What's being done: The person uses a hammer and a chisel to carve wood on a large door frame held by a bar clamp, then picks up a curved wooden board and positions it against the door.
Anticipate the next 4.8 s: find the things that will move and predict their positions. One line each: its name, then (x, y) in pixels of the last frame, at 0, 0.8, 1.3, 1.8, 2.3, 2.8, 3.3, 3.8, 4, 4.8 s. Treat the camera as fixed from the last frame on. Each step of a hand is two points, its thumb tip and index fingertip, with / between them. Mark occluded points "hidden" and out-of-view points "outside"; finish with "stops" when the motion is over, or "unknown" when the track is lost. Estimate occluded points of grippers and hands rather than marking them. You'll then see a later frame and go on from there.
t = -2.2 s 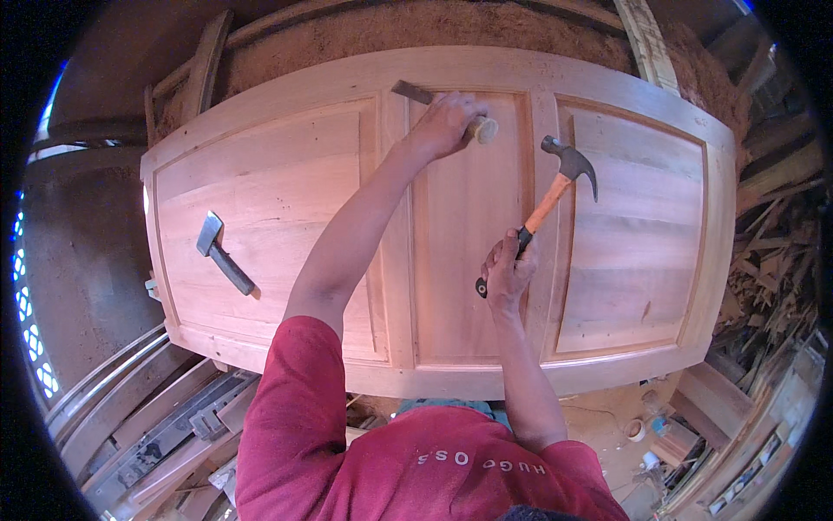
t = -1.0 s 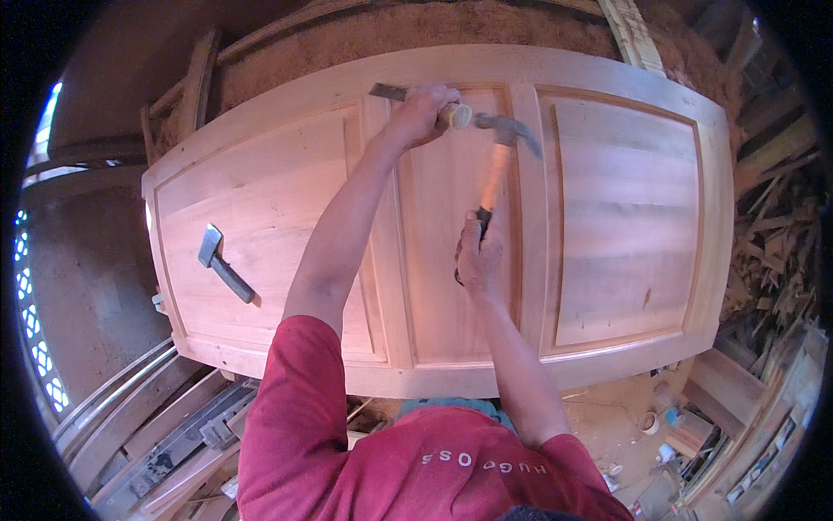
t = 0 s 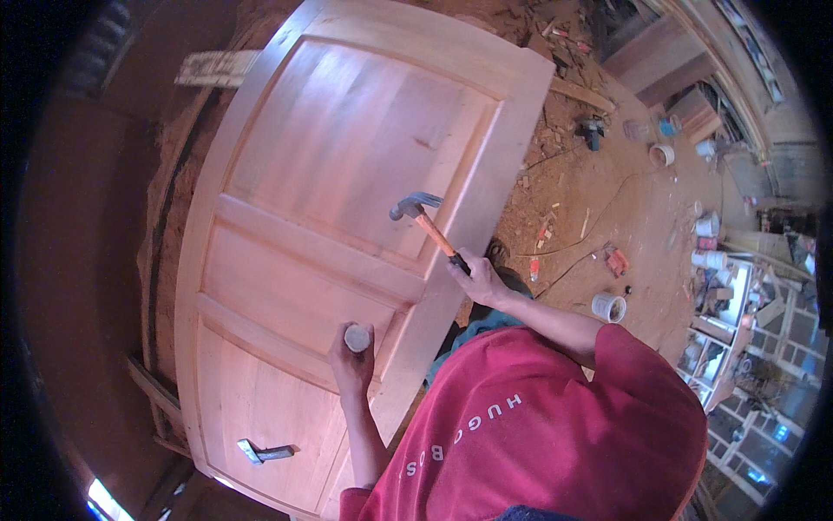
claw hammer with orange and black handle: (436, 236) (651, 203) (639, 128) (599, 42) outside outside outside outside outside outside
wood chisel with pale-capped handle: (357, 341) (574, 215) (529, 116) (555, 70) (527, 37) (512, 39) (506, 44) (509, 61) (524, 45) (503, 57)
left hand: (371, 333)/(357, 329) (592, 214)/(590, 193) (548, 104)/(532, 87) (573, 61)/(561, 49) (540, 27)/(522, 12) (519, 21)/(498, 12) (512, 26)/(491, 19) (513, 39)/(497, 35) (532, 32)/(513, 22) (509, 40)/(490, 31)
right hand: (451, 265)/(459, 263) (644, 217)/(642, 226) (636, 145)/(637, 153) (605, 58)/(609, 67) (571, 9)/(573, 13) outside/(558, 3) outside outside/(553, 2) outside outside

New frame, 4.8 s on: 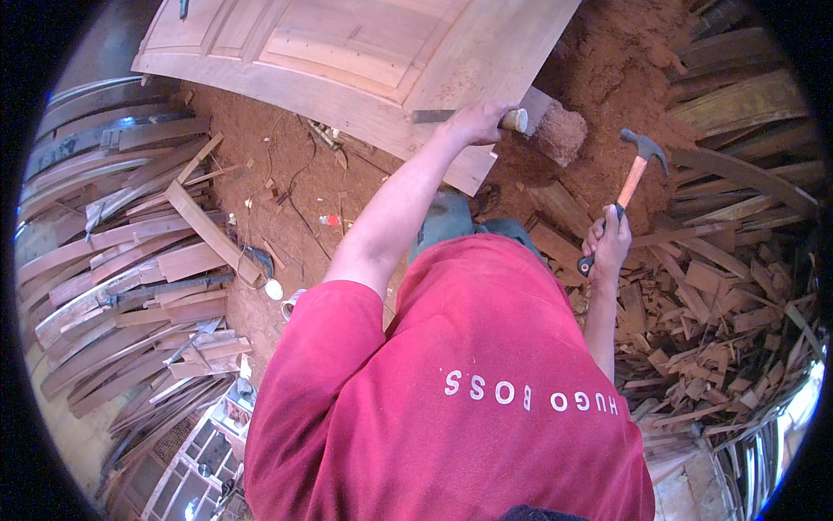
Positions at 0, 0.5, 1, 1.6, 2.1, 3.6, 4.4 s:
claw hammer with orange and black handle: (627, 190) (586, 178) (564, 181) (609, 188) (613, 130) (611, 58) (611, 55)
wood chisel with pale-capped handle: (470, 119) (470, 115) (457, 120) (535, 54) outside outside outside
left hand: (503, 133)/(518, 112) (507, 133)/(517, 109) (495, 138)/(504, 115) (541, 84)/(559, 85) (579, 10)/(598, 11) (605, 6)/(617, 10) (589, 9)/(606, 9)
right hand: (612, 207)/(604, 213) (567, 199)/(565, 211) (555, 203)/(552, 214) (593, 198)/(586, 209) (594, 133)/(587, 143) (592, 44)/(585, 54) (591, 41)/(582, 48)

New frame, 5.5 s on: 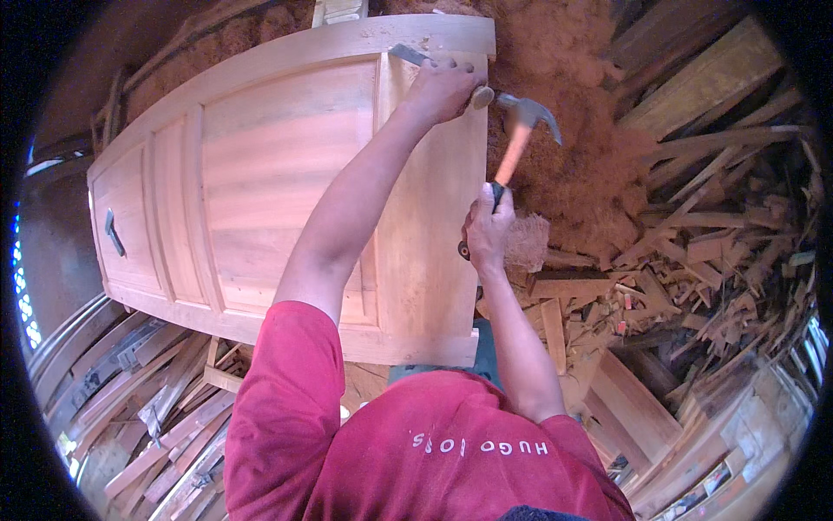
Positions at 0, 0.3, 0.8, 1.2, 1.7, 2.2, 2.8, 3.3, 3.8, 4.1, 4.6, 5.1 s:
claw hammer with orange and black handle: (508, 165) (506, 160) (494, 228) (385, 237) (337, 238) stops
wood chisel with pale-capped handle: (440, 73) (431, 66) (396, 151) (297, 243) (284, 261) stops
left hand: (464, 93)/(478, 82) (452, 89)/(468, 76) (419, 183)/(427, 175) (327, 269)/(328, 260) (328, 323)/(311, 310) (416, 398)/(410, 385) (380, 432)/(377, 425) (359, 454)/(360, 451) (369, 436)/(374, 431) (326, 441)/(333, 438) (251, 428)/(256, 423) (215, 394)/(218, 393)
right hand: (485, 183)/(485, 198) (482, 182)/(482, 194) (476, 253)/(481, 260) (381, 265)/(385, 266) (464, 335)/(462, 321) (548, 363)/(545, 364) (434, 361)/(441, 347) (356, 393)/(353, 382) (326, 378)/(334, 369) (298, 351)/(303, 348) (222, 344)/(226, 340) (253, 392)/(257, 391)

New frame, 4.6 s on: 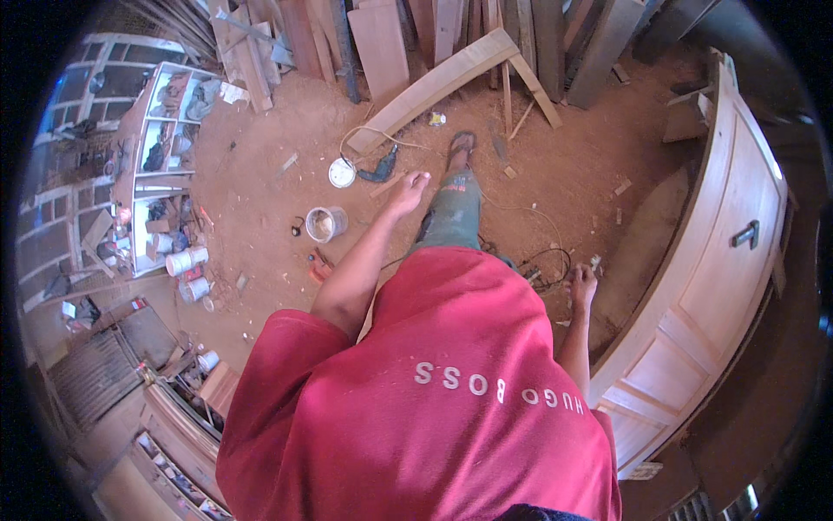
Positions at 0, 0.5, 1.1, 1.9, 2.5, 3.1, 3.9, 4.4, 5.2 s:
claw hammer with orange and black handle: (568, 468) (568, 468) (568, 468) (568, 468) (568, 468) (568, 468) (567, 476) (609, 490) (608, 424)
curved wooden template board with cross arm: (427, 89) (427, 89) (476, 86) (509, 253) (507, 430) (683, 261) (538, 201) (607, 258) (615, 292)
left hand: (424, 175)/(422, 179) (462, 46)/(459, 47) (471, 70)/(466, 68) (444, 276)/(466, 272) (502, 348)/(544, 346) (709, 249)/(699, 230) (217, 420)/(205, 241) (492, 260)/(510, 214) (604, 229)/(602, 213)
right hand: (575, 264)/(572, 266) (516, 316)/(516, 329) (521, 255)/(516, 262) (495, 320)/(524, 314) (455, 489)/(509, 482) (557, 470)/(558, 464) (567, 463)/(563, 461) (589, 471)/(592, 468) (573, 425)/(583, 417)

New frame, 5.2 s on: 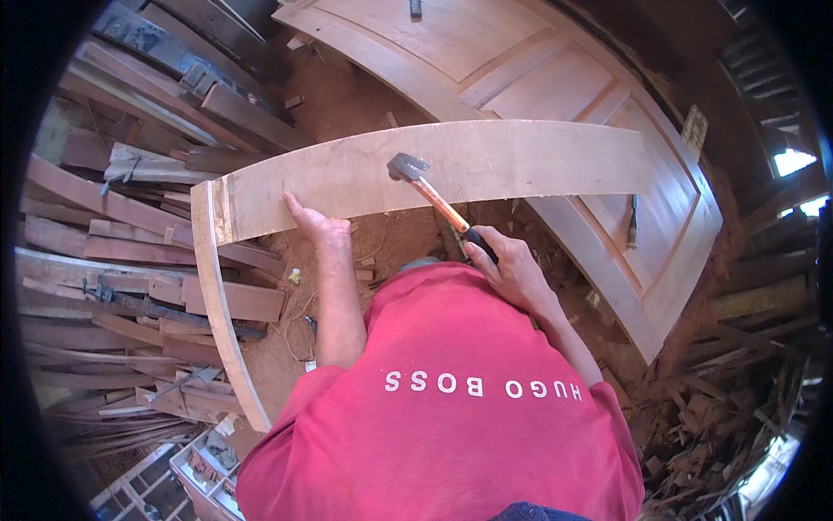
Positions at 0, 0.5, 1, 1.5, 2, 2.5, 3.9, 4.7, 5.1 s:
claw hammer with orange and black handle: (445, 208) (541, 237) (498, 228) (429, 171) (302, 159) (396, 126) (641, 445) (646, 392) (643, 378)
curved wooden template board with cross arm: (397, 167) (408, 159) (400, 162) (371, 165) (360, 137) (405, 163) (796, 162) (686, 300) (680, 299)
left hand: (283, 194)/(297, 183) (272, 189)/(286, 176) (273, 186)/(288, 174) (308, 172)/(317, 170) (382, 168)/(389, 162) (363, 130)/(375, 134) (777, 138)/(791, 162) (668, 303)/(667, 326) (670, 289)/(687, 294)
right hand: (476, 248)/(477, 231) (526, 268)/(536, 253) (503, 263)/(513, 244) (452, 217)/(454, 194) (365, 180)/(356, 153) (437, 174)/(440, 142) (617, 434)/(608, 432) (627, 370)/(620, 375) (624, 359)/(619, 362)

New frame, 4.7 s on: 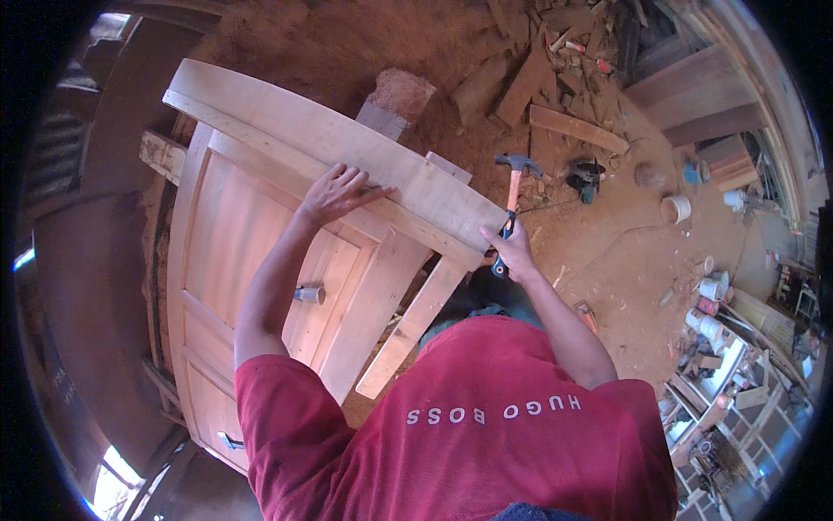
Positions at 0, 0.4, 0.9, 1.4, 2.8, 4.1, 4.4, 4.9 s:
claw hammer with orange and black handle: (512, 202) (489, 198) (496, 198) (482, 192) (490, 175) stops
curved wooden template board with cross arm: (341, 150) (346, 151) (352, 159) (352, 164) (350, 161) (335, 164) (327, 155) (328, 152)
left hand: (359, 193)/(393, 185) (339, 193)/(331, 154) (325, 160)/(292, 166) (312, 162)/(286, 164) (308, 158)/(289, 158) (297, 156)/(271, 168) stops
right hand: (480, 230)/(491, 222) (465, 222)/(473, 215) (479, 225)/(480, 218) (470, 221)/(470, 212) (475, 208)/(487, 200) (482, 217)/(493, 207) stops

